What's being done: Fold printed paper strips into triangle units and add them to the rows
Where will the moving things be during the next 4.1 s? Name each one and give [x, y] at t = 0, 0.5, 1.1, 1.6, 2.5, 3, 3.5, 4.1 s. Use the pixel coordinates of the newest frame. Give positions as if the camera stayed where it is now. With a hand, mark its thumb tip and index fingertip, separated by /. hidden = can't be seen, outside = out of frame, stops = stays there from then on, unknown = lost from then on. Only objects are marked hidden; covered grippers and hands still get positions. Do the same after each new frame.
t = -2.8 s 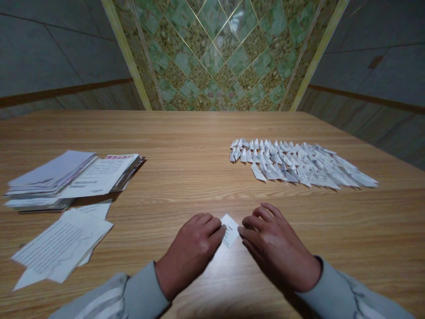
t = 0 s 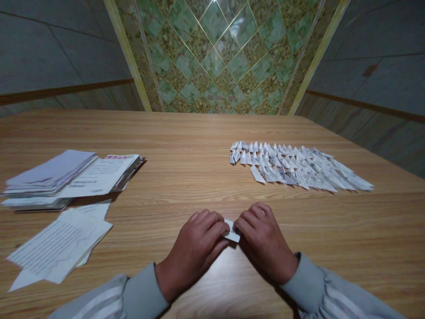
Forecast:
left hand: [229, 239]/[226, 238] [225, 240]/[222, 244] [220, 229]/[217, 234] [220, 229]/[216, 231] [223, 230]/[227, 225] [227, 233]/[228, 232] [229, 236]/[227, 237] [227, 235]/[226, 240]
right hand: [235, 227]/[238, 233] [235, 234]/[236, 238] [235, 227]/[238, 232] [235, 226]/[239, 230] [233, 225]/[240, 225] [234, 224]/[237, 226] [234, 231]/[237, 234] [236, 235]/[240, 236]

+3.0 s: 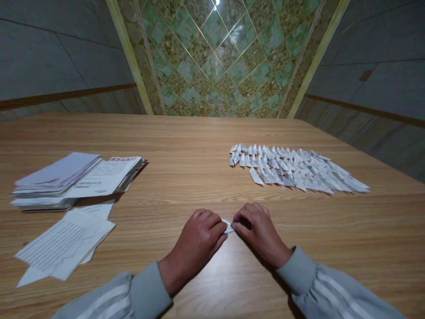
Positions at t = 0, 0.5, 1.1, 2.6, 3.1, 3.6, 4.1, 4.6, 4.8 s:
small folded printed paper boat: [228, 227] [230, 230] [230, 232] [226, 237] [229, 230] [230, 230] [232, 238] [230, 230] [235, 228]
left hand: [226, 233]/[227, 232] [227, 235]/[226, 237] [226, 234]/[224, 239] [226, 234]/[223, 244] [226, 232]/[226, 230] [227, 230]/[225, 236] [226, 235]/[223, 245] [223, 222]/[224, 224] [230, 238]/[229, 220]
right hand: [232, 225]/[236, 226] [232, 231]/[235, 234] [234, 234]/[238, 235] [231, 236]/[234, 243] [235, 228]/[236, 237] [235, 227]/[228, 235] [243, 237]/[229, 238] [231, 233]/[229, 236] [235, 235]/[232, 230]

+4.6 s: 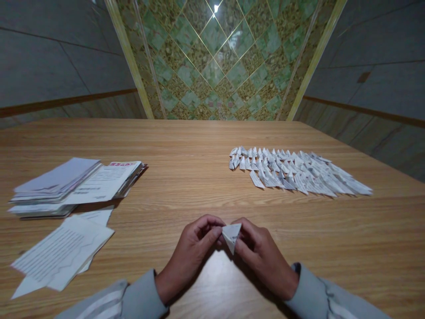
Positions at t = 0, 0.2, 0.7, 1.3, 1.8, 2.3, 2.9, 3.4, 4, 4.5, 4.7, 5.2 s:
small folded printed paper boat: [231, 236] [236, 234] [230, 235] [224, 235] [229, 244] [230, 244] [230, 248] [225, 240] [229, 245] [232, 242] stops
left hand: [224, 228]/[224, 230] [231, 244]/[230, 226] [227, 249]/[231, 220] [221, 232]/[219, 236] [226, 245]/[225, 245] [229, 241]/[229, 251] [227, 237]/[227, 248] [226, 236]/[224, 241] [229, 237]/[226, 242] [231, 242]/[228, 244] [230, 239]/[228, 248] [229, 243]/[229, 249]
right hand: [232, 240]/[230, 242] [236, 241]/[233, 237] [236, 242]/[227, 233] [237, 244]/[225, 242] [230, 239]/[231, 242] [232, 235]/[231, 242] [231, 236]/[234, 246] [232, 237]/[234, 245] [235, 236]/[236, 241] [236, 235]/[240, 245] [233, 237]/[236, 245] [236, 231]/[236, 241]

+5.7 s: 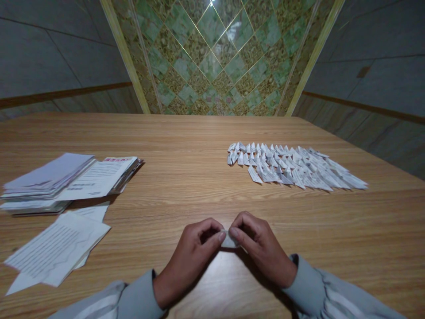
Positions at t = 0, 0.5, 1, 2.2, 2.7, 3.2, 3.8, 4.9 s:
small folded printed paper boat: [228, 239] [227, 247] [227, 247] [228, 237] [226, 242] [226, 243] [226, 240] [227, 230]
left hand: [226, 233]/[225, 243] [228, 234]/[227, 245] [228, 238]/[228, 250] [224, 231]/[226, 239] [225, 234]/[225, 243] [224, 230]/[222, 241] [220, 225]/[221, 230] [213, 220]/[209, 222]
right hand: [231, 229]/[234, 240] [229, 234]/[234, 242] [230, 236]/[232, 243] [230, 230]/[231, 234] [226, 236]/[230, 243] [229, 235]/[231, 245] [231, 230]/[233, 235] [231, 246]/[231, 222]

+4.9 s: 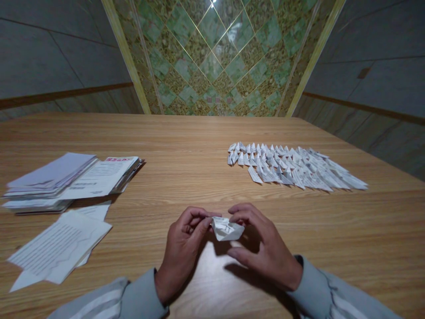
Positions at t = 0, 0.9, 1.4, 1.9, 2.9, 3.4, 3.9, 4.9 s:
small folded printed paper boat: [227, 229] [222, 230] [226, 231] [228, 228] [228, 225] [230, 208] [252, 174] [253, 174]
left hand: [213, 219]/[209, 221] [227, 235]/[217, 214] [225, 232]/[220, 210] [227, 231]/[227, 240] [221, 223]/[221, 234] [218, 216]/[220, 214] [218, 221]/[221, 216] [219, 225]/[224, 221]
right hand: [231, 245]/[231, 221] [233, 233]/[237, 241] [229, 235]/[232, 238] [231, 231]/[238, 235] [238, 224]/[234, 233] [243, 211]/[245, 218] [255, 182]/[256, 177] [259, 179]/[262, 174]

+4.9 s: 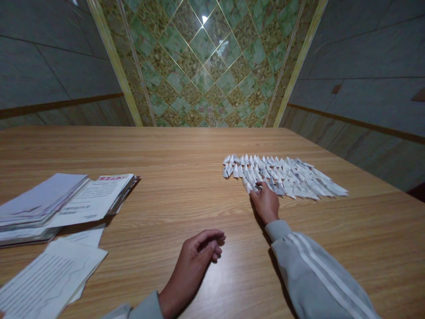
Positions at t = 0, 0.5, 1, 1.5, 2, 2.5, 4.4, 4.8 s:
white printed paper sheet: [89, 200] [89, 200] [89, 200] [89, 200] [89, 200] [89, 200] [98, 198] [96, 200]
left hand: [220, 242]/[224, 237] [221, 243]/[225, 239] [220, 244]/[225, 241] [220, 244]/[226, 241] [220, 244]/[226, 242] [221, 244]/[226, 243] [100, 218]/[97, 207] [93, 203]/[78, 213]
right hand: [254, 191]/[257, 185] [252, 191]/[255, 190] [250, 191]/[252, 194] [251, 189]/[253, 191] [249, 186]/[251, 189] [250, 187]/[252, 188] [239, 221]/[240, 226] [238, 221]/[239, 227]

